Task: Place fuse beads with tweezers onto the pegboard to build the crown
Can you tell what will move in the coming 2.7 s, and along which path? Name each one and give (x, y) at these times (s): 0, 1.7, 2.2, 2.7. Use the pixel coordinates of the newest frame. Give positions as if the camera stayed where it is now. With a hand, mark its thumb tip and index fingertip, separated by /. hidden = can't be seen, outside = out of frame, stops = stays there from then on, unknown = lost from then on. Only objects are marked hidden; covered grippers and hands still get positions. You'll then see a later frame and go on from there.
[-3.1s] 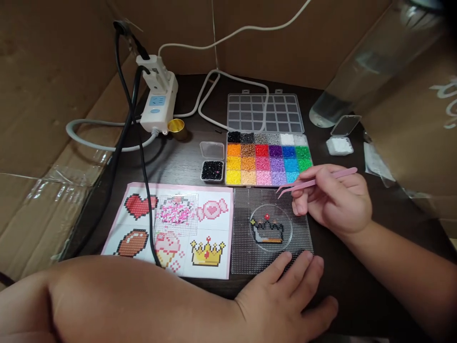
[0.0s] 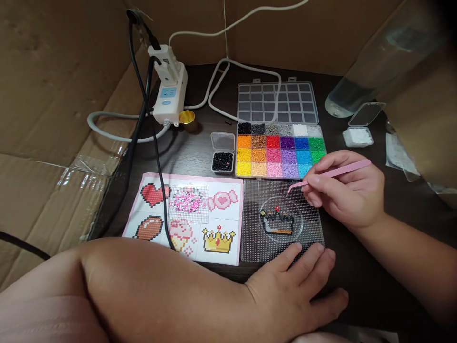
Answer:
pink tweezers: (329, 174) (277, 123) (250, 160) (247, 160)
right hand: (307, 177)/(319, 170) (252, 132)/(250, 133) (235, 164)/(232, 166) (232, 164)/(232, 165)

